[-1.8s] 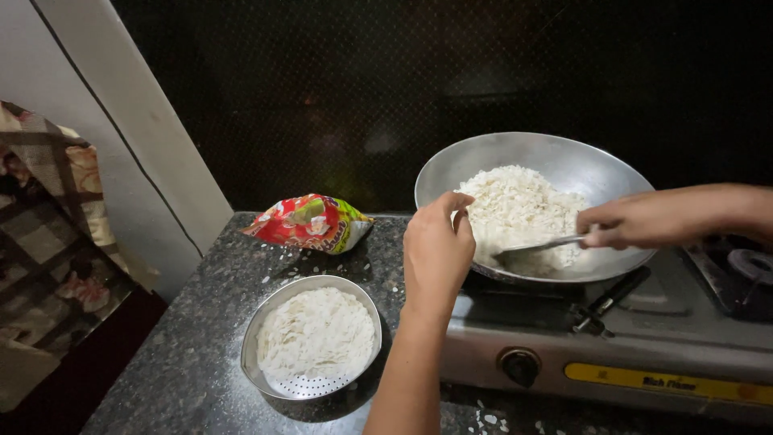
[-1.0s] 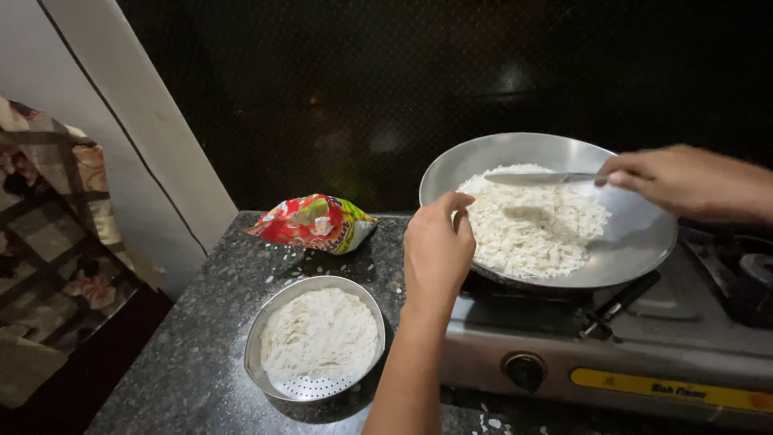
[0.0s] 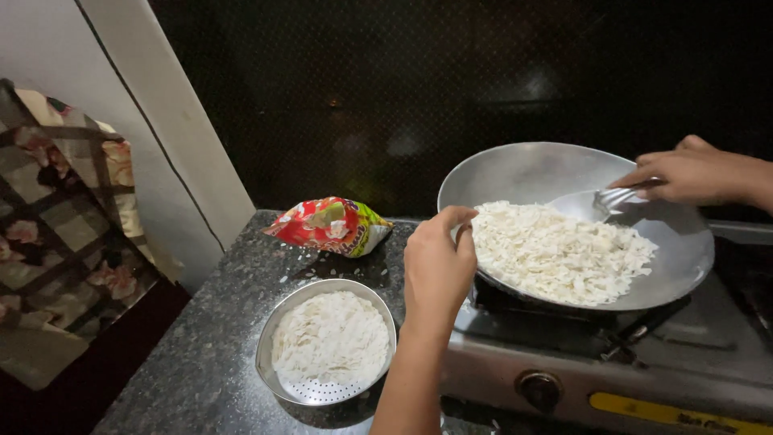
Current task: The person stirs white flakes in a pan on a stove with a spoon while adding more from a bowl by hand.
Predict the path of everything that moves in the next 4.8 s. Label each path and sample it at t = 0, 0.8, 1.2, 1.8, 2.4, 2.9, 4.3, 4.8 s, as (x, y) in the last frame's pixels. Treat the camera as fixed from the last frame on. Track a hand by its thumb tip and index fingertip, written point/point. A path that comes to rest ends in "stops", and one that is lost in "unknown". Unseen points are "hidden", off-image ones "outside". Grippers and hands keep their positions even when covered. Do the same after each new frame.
metal serving spoon: (603, 201) (552, 227) (601, 185) (551, 255) (606, 232) (579, 192) (625, 184) (569, 191)
left hand: (465, 225)/(469, 213) (500, 233)/(498, 218) (496, 230)/(495, 217) (476, 219)/(484, 208) (481, 225)/(488, 214) (476, 226)/(486, 213) (476, 225)/(482, 213) (474, 227)/(480, 216)
right hand: (640, 196)/(624, 188) (595, 228)/(594, 233) (642, 191)/(643, 194) (599, 257)/(591, 249) (643, 243)/(641, 231) (661, 187)/(632, 174) (671, 227)/(669, 185) (629, 206)/(607, 189)

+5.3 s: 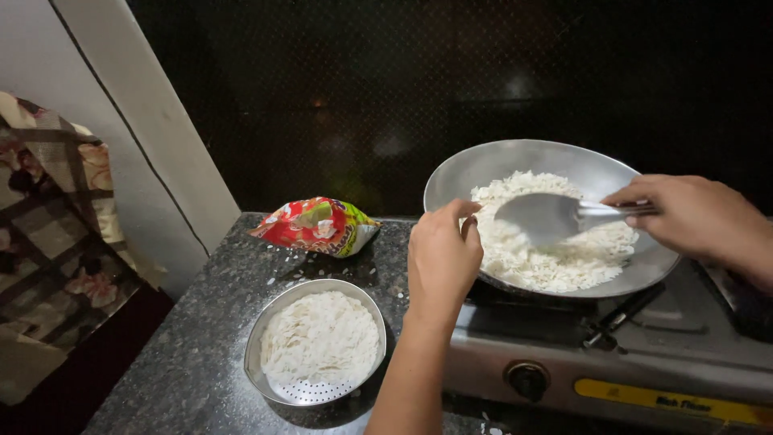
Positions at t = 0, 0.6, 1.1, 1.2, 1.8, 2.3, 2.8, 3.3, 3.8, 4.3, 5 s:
metal serving spoon: (574, 214) (621, 181) (591, 200) (588, 204) (603, 214) (589, 227) (582, 239) (572, 236) (567, 239) stops
left hand: (470, 219)/(474, 209) (485, 222)/(486, 211) (501, 233)/(490, 234) (502, 236)/(494, 235) (494, 214)/(496, 215) (511, 217)/(524, 209) (515, 214)/(518, 211) (524, 221)/(525, 218) (506, 230)/(519, 222) (513, 216)/(512, 210) (518, 225)/(516, 218)
right hand: (629, 224)/(619, 206) (672, 211)/(666, 192) (641, 222)/(641, 203) (637, 221)/(640, 206) (657, 217)/(659, 196) (622, 231)/(632, 216) (605, 248)/(604, 237) (594, 232)/(594, 224) (586, 230)/(604, 226) (579, 228)/(601, 223) (574, 227)/(598, 223)

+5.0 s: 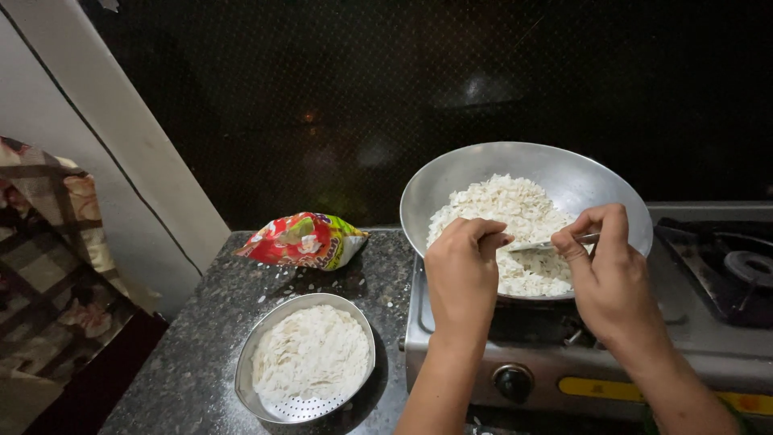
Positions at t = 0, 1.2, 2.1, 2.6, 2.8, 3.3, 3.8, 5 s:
metal serving spoon: (547, 245) (550, 246) (542, 239) (565, 154) (564, 167) (581, 236) (566, 201) (531, 227)
left hand: (501, 235)/(499, 228) (487, 241)/(503, 218) (497, 243)/(518, 209) (493, 235)/(501, 212) (488, 236)/(496, 215) (477, 234)/(480, 210) (483, 239)/(484, 218) (477, 247)/(479, 228)
right hand: (556, 233)/(581, 227) (557, 235)/(578, 231) (574, 226)/(575, 230) (613, 156)/(576, 135) (605, 170)/(574, 151) (599, 240)/(595, 225) (595, 198)/(594, 213) (561, 225)/(560, 234)

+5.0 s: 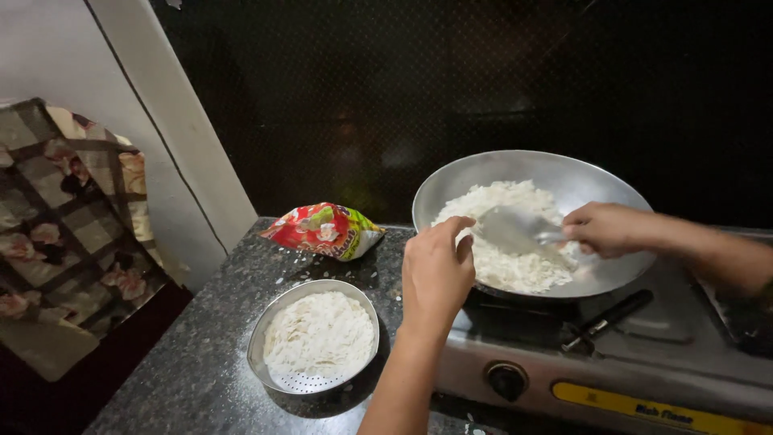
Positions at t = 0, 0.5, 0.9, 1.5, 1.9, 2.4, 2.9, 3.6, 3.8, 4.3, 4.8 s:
metal serving spoon: (536, 233) (553, 209) (555, 149) (544, 243) (550, 206) (511, 254) (537, 255) (544, 189) (570, 157) (494, 198) (550, 156)
left hand: (466, 240)/(471, 222) (461, 232)/(469, 220) (456, 239)/(467, 224) (454, 240)/(462, 220) (443, 245)/(456, 221) (436, 240)/(447, 216) (440, 240)/(449, 217) (440, 238)/(448, 215) (434, 237)/(442, 215) (425, 240)/(432, 216) (434, 236)/(445, 214)
right hand: (566, 233)/(565, 243) (595, 210)/(588, 197) (606, 146)/(581, 133) (574, 237)/(568, 237) (577, 206)/(581, 224) (543, 258)/(531, 252) (584, 253)/(561, 246) (609, 190)/(579, 176) (628, 165)/(603, 141) (543, 178)/(517, 181) (609, 142)/(589, 141)

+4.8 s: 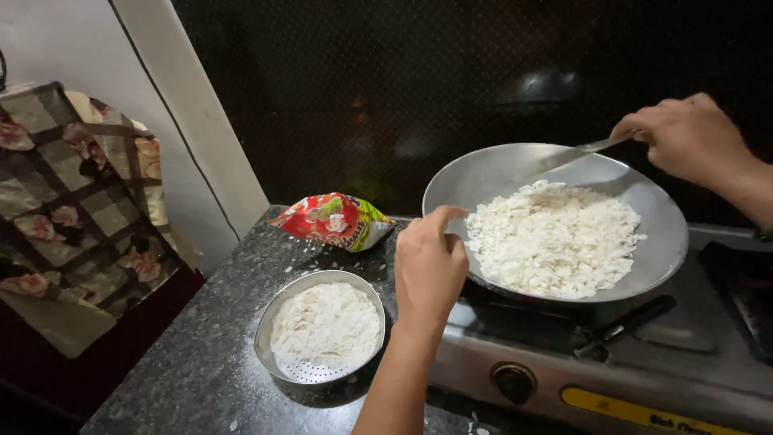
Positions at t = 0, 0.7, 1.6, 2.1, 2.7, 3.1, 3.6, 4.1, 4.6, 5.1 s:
metal serving spoon: (577, 152) (564, 244) (630, 183) (590, 271) (562, 209) (527, 262) (558, 249) (565, 212) (580, 149) (558, 214)
left hand: (448, 237)/(461, 214) (456, 237)/(467, 213) (474, 245)/(488, 220) (477, 244)/(491, 221) (457, 242)/(468, 216) (458, 244)/(471, 219) (460, 244)/(471, 219) (458, 244)/(469, 219) (449, 241)/(460, 215) (440, 241)/(454, 216)
right hand: (646, 138)/(622, 137) (595, 237)/(590, 233) (687, 190)/(670, 169) (629, 270)/(623, 262) (598, 216)/(591, 216) (569, 270)/(550, 257) (647, 268)/(585, 239) (623, 220)/(601, 203) (633, 165)/(615, 134) (614, 173)/(568, 188)

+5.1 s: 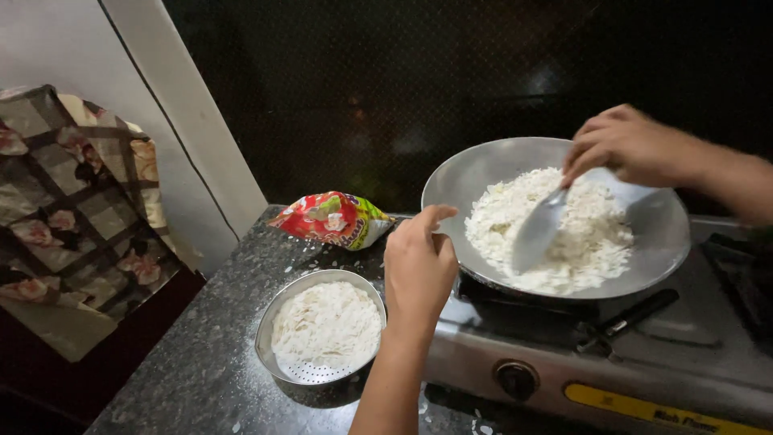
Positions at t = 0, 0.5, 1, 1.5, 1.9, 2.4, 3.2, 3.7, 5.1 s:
metal serving spoon: (552, 208) (586, 158) (559, 236) (578, 179) (626, 174) (565, 266) (581, 205) (582, 191) (562, 226)
left hand: (437, 236)/(449, 211) (449, 236)/(462, 211) (457, 236)/(470, 210) (455, 233)/(466, 208) (468, 237)/(482, 210) (464, 238)/(477, 215) (468, 232)/(482, 208) (489, 229)/(501, 216) (525, 225)/(521, 223)
right hand: (606, 166)/(561, 182) (639, 140)/(607, 132) (600, 231)/(596, 229) (624, 178)/(628, 183) (694, 160)/(666, 154) (610, 266)/(617, 267) (638, 219)/(625, 211) (627, 201)/(635, 188) (575, 221)/(573, 209)

